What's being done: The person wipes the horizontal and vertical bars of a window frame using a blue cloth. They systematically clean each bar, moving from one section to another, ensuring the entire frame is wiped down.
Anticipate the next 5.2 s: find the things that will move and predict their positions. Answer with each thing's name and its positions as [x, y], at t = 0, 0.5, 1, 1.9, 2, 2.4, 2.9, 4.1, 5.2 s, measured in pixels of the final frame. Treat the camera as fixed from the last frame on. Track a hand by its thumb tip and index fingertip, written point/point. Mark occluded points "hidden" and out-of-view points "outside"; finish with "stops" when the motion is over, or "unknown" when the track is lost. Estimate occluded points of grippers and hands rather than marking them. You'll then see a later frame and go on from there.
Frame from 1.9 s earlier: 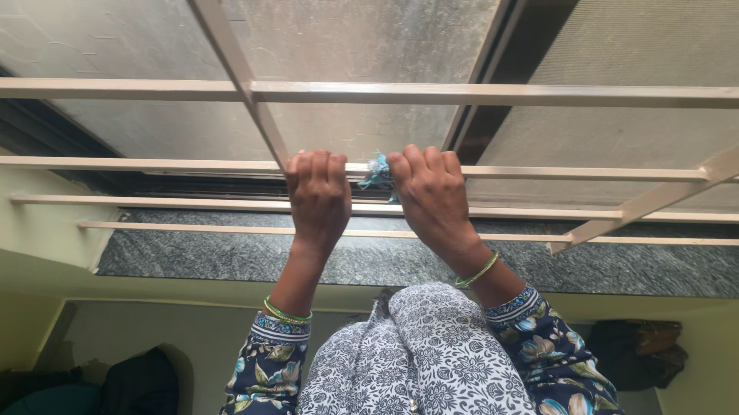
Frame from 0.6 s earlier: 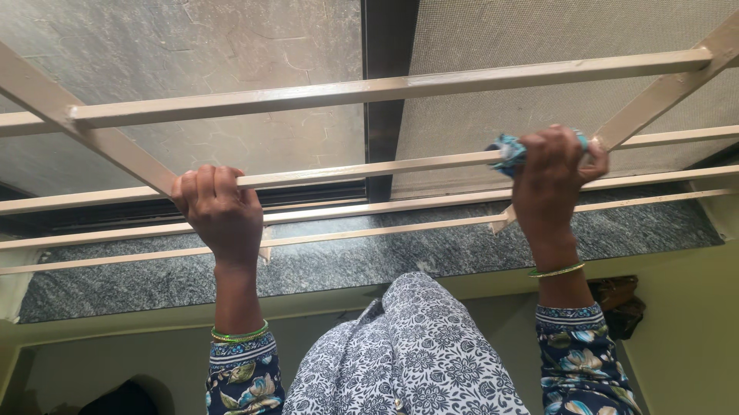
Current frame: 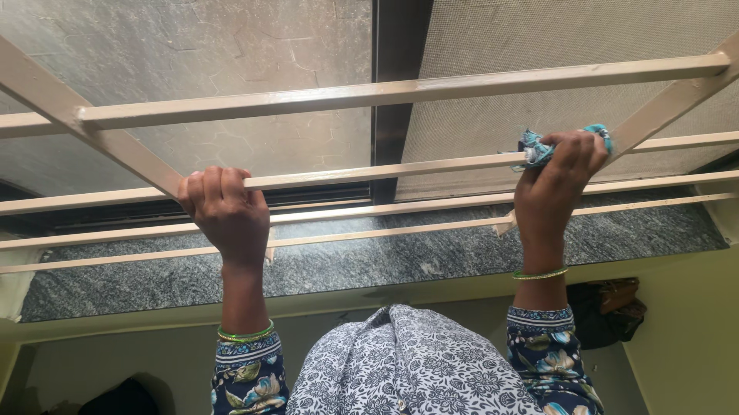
blue patterned cloth: [563, 146] [447, 157] [346, 166] [292, 171] [307, 170] [394, 162] [494, 154] [573, 145] [375, 160]
left hand: [245, 179]/[244, 181] [242, 180]/[240, 175] [246, 177]/[244, 170] [253, 174]/[248, 170] [253, 176]/[251, 168] [257, 177]/[258, 167] [267, 183]/[263, 174] [267, 184]/[265, 174] [277, 184]/[273, 157]
right hand: [533, 153]/[546, 145] [421, 172]/[424, 151] [331, 182]/[320, 158] [282, 185]/[263, 165] [299, 181]/[281, 163] [380, 174]/[371, 157] [474, 165]/[473, 149] [546, 150]/[553, 141] [354, 167]/[353, 156]

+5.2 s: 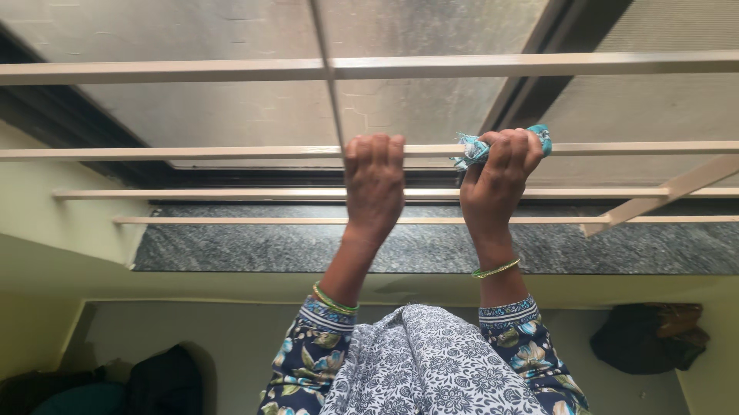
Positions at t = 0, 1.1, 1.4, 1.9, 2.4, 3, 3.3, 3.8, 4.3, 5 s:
blue patterned cloth: [503, 146] [410, 151] [420, 149] [394, 166] [386, 148] [367, 150] [330, 144] [276, 145] [247, 154] [128, 150]
left hand: [393, 163]/[395, 136] [323, 174]/[326, 137] [326, 171]/[331, 136] [322, 176]/[330, 137] [141, 167]/[138, 134] [95, 160]/[98, 152] [117, 151]/[121, 145] [128, 153]/[132, 145] [100, 160]/[102, 152] [86, 156]/[54, 127]
right hand: [476, 153]/[482, 141] [390, 172]/[382, 140] [408, 168]/[393, 141] [390, 188]/[393, 166] [359, 170]/[363, 133] [334, 166]/[335, 133] [306, 168]/[298, 127] [259, 173]/[241, 130] [232, 182]/[207, 138] [116, 171]/[77, 132]

